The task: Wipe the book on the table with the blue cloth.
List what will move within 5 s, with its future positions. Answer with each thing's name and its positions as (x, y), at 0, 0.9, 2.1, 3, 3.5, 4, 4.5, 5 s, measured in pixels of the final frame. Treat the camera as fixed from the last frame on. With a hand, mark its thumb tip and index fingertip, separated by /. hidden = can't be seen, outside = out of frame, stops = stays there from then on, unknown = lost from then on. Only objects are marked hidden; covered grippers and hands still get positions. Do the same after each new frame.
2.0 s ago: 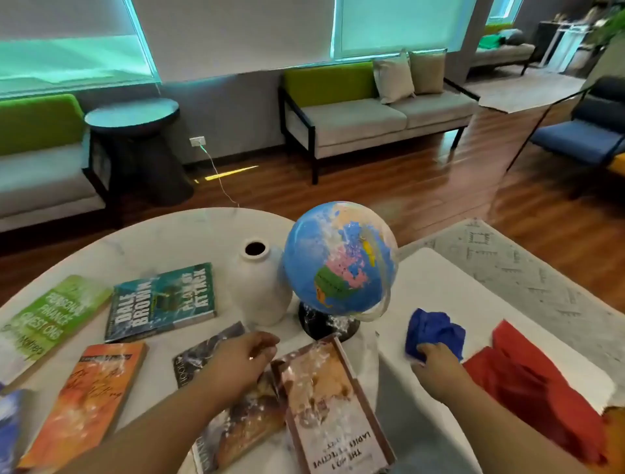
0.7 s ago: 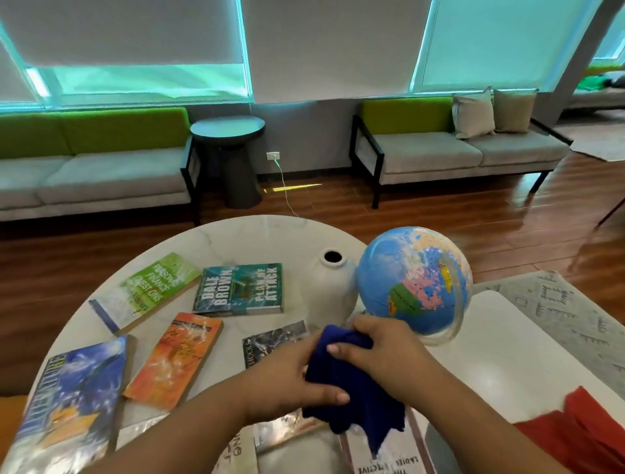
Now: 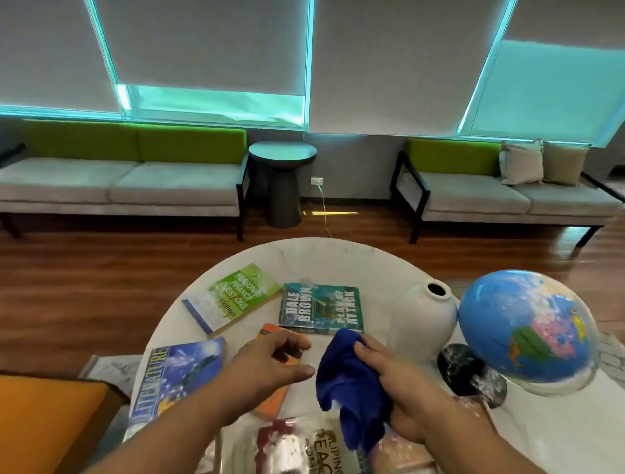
blue cloth: (352, 386) (359, 328) (372, 354) (344, 387) (329, 392) (319, 385) (318, 366) (323, 368)
teal Dale Brown paperback book: (321, 308) (321, 308) (303, 326) (284, 377) stops
left hand: (313, 369)/(310, 346) (273, 317)/(269, 315) (267, 357)/(274, 338) (242, 397)/(253, 372) (243, 398)/(245, 367) (243, 396)/(242, 367) stops
right hand: (353, 343)/(342, 336) (355, 317)/(350, 322) (369, 339)/(360, 335) (340, 360)/(332, 341) (328, 374)/(321, 377) (317, 364)/(313, 363) (317, 351)/(316, 345) (322, 360)/(319, 351)

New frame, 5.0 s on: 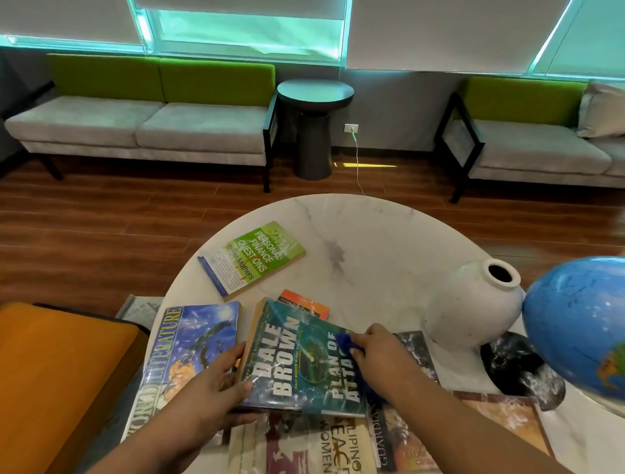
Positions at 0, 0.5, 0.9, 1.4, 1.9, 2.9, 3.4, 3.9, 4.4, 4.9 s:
blue cloth: (348, 350) (359, 388) (366, 421) (372, 419) (353, 406) (348, 371) (346, 357) (330, 357) (343, 351) (332, 349)
right hand: (347, 342)/(344, 330) (354, 368)/(345, 355) (352, 382)/(346, 372) (358, 386)/(348, 375) (345, 388)/(334, 373) (344, 363)/(333, 350) (344, 347)/(334, 336) (326, 348)/(317, 329) (338, 332)/(333, 325) (327, 320)/(324, 310)

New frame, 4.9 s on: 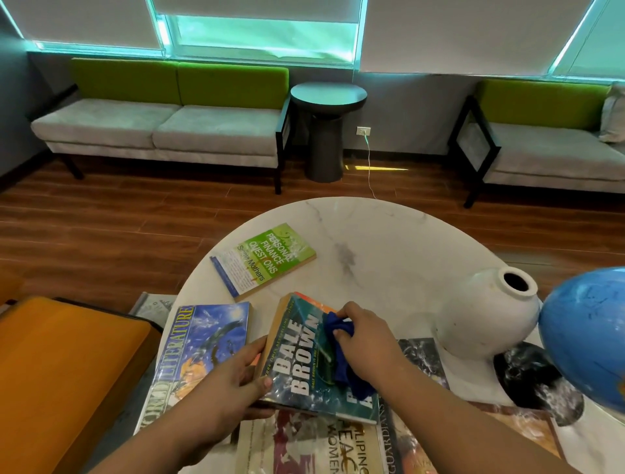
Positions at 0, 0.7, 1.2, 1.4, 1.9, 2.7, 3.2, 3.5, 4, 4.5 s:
blue cloth: (341, 352) (330, 330) (308, 323) (320, 322) (315, 345) (309, 331) (287, 331) (305, 332) (314, 356) (328, 358)
right hand: (337, 323)/(334, 313) (327, 318)/(320, 304) (309, 316)/(297, 295) (316, 313)/(304, 293) (312, 341)/(300, 320) (307, 325)/(293, 304) (292, 334)/(275, 312) (308, 336)/(293, 313) (320, 360)/(304, 339) (329, 355)/(313, 334)

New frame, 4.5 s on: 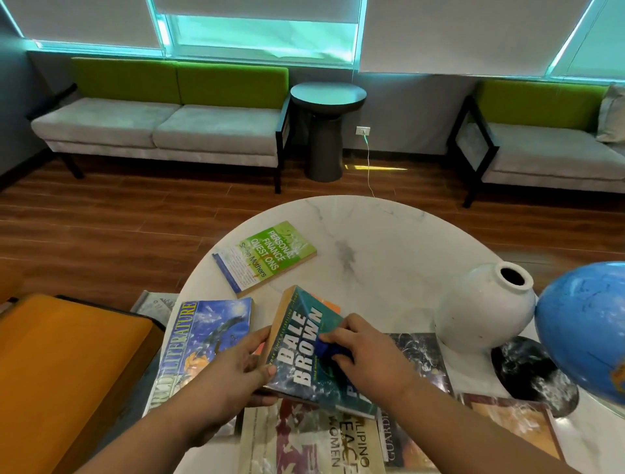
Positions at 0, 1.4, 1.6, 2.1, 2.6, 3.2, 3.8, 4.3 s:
blue cloth: (329, 352) (355, 356) (327, 357) (332, 343) (315, 319) (350, 391) (365, 408) (349, 402)
right hand: (330, 349)/(315, 329) (354, 352)/(339, 337) (327, 352)/(315, 333) (330, 332)/(324, 315) (316, 309)/(307, 291) (342, 376)/(333, 356) (356, 386)/(349, 374) (343, 392)/(329, 371)

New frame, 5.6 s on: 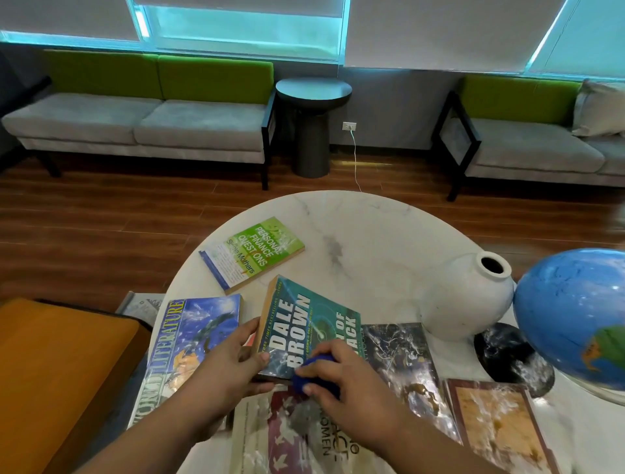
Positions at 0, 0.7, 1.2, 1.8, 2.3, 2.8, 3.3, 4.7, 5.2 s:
blue cloth: (314, 376) (324, 362) (303, 366) (308, 363) (290, 367) (309, 348) (309, 347) (356, 322) (345, 350)
left hand: (270, 351)/(268, 317) (271, 353)/(273, 321) (271, 351)/(275, 322) (268, 356)/(278, 329) (270, 354)/(281, 326) (273, 357)/(279, 324) (281, 379)/(289, 322) (273, 370)/(278, 319) (287, 364)/(284, 318)
right hand: (301, 386)/(293, 368) (316, 362)/(307, 338) (298, 362)/(288, 337) (300, 362)/(289, 339) (281, 368)/(277, 341) (300, 345)/(298, 326) (298, 343)/(295, 324) (353, 313)/(353, 302) (340, 342)/(335, 329)

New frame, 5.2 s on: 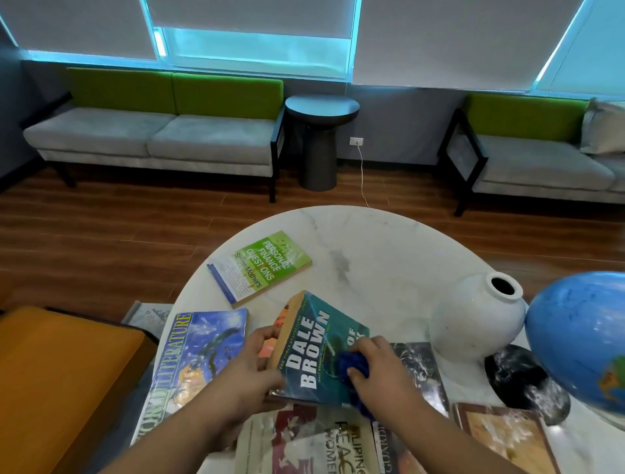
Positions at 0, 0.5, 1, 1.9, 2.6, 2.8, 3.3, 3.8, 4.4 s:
blue cloth: (352, 369) (365, 357) (364, 302) (347, 330) (404, 345) (400, 369) (400, 366) (397, 332) (381, 320)
teal Dale Brown paperback book: (320, 350) (310, 329) (318, 330) (308, 308) (302, 326) (303, 341) (335, 301) (349, 272) (348, 259)
left hand: (294, 383)/(291, 335) (269, 330)/(276, 309) (274, 331)/(281, 307) (261, 304)/(270, 287) (264, 293)/(280, 275) (282, 288)/(292, 272) (304, 358)/(304, 333) (320, 299)/(325, 297) (320, 281)/(320, 271)
right hand: (347, 361)/(342, 347) (357, 355)/(353, 338) (362, 301)/(358, 286) (343, 347)/(325, 335) (355, 311)/(359, 317) (343, 353)/(344, 344) (360, 324)/(360, 329) (373, 297)/(377, 284) (371, 292)/(367, 277)

